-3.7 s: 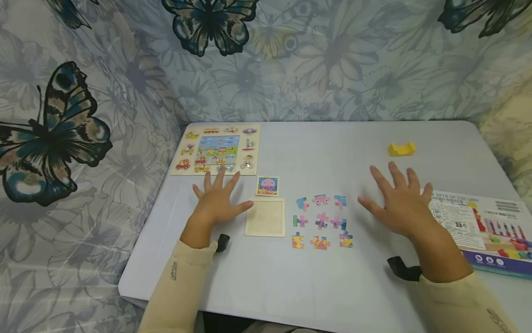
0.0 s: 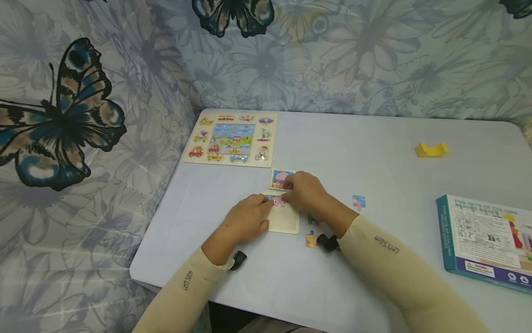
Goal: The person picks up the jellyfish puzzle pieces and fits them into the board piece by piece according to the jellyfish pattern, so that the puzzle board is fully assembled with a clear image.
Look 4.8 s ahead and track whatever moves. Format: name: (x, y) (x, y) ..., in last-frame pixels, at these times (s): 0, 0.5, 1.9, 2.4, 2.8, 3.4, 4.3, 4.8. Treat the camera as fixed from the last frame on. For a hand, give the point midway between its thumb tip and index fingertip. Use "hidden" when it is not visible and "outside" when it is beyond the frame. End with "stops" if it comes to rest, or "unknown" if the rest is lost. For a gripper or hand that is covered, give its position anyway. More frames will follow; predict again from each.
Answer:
light blue and pink corner puzzle piece: (359, 202) (360, 200) (292, 201) stops
green and pink edge puzzle piece: (312, 219) (312, 219) (312, 219) (314, 218) (293, 213) (268, 209) stops
right hand: (292, 194) (364, 202) (302, 198) (324, 221) (305, 213) (279, 209) (340, 218) (348, 223)

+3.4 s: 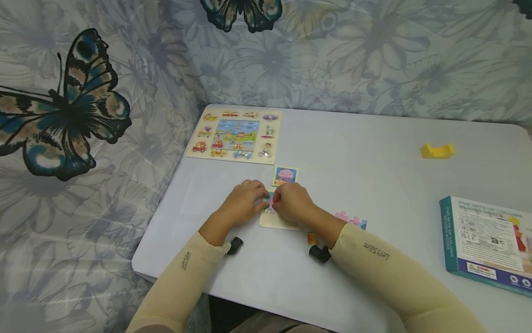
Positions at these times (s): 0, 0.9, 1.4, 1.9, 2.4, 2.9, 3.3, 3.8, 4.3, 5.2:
pink cross-shaped puzzle piece: (342, 216) (340, 220) (340, 220) (312, 211) (280, 207) stops
left hand: (276, 202) (276, 204) (286, 208) (286, 206) (285, 205) (286, 205) (287, 205) (287, 206) (288, 205) (295, 208)
right hand: (281, 206) (343, 217) (351, 222) (321, 209) (290, 204) (290, 202) (290, 200) (290, 200) (292, 201) (369, 230)

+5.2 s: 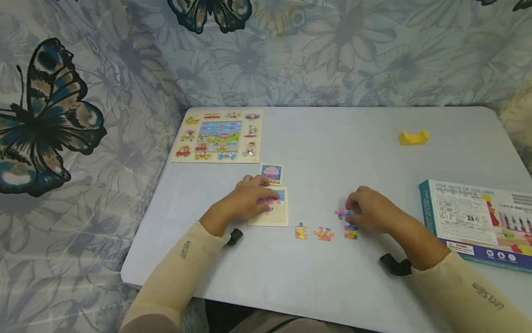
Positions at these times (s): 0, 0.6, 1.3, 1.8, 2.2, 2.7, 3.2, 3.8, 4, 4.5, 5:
pink and blue edge puzzle piece: (344, 214) (283, 206) stops
yellow corner puzzle piece: (301, 232) (301, 232) (301, 232) (301, 232) (301, 232) (301, 232) (300, 231) (256, 217) stops
left hand: (282, 203) (281, 203) (283, 201) (282, 202) (281, 203) (281, 202) (271, 199) stops
right hand: (354, 217) (297, 203) (287, 203) (291, 199) (290, 200) (295, 214) (306, 231) (263, 213) (262, 213) (264, 212) (270, 215)

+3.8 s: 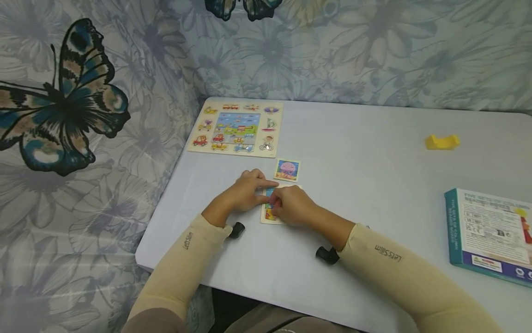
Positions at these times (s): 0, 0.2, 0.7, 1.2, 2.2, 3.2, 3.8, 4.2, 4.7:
orange and pink edge puzzle piece: hidden hidden hidden hidden (311, 224) (282, 215) stops
yellow, pink and blue corner puzzle piece: (369, 234) (369, 234) (369, 234) (369, 234) (369, 234) (369, 234) (369, 234) (365, 235) (299, 218)
left hand: (283, 194) (283, 194) (282, 196) (283, 196) (286, 211) (288, 209) (291, 208) (297, 213) (297, 212)
right hand: (279, 210) (277, 210) (280, 209) (286, 212) (322, 222) (297, 214) (362, 235) (366, 240) (307, 224)

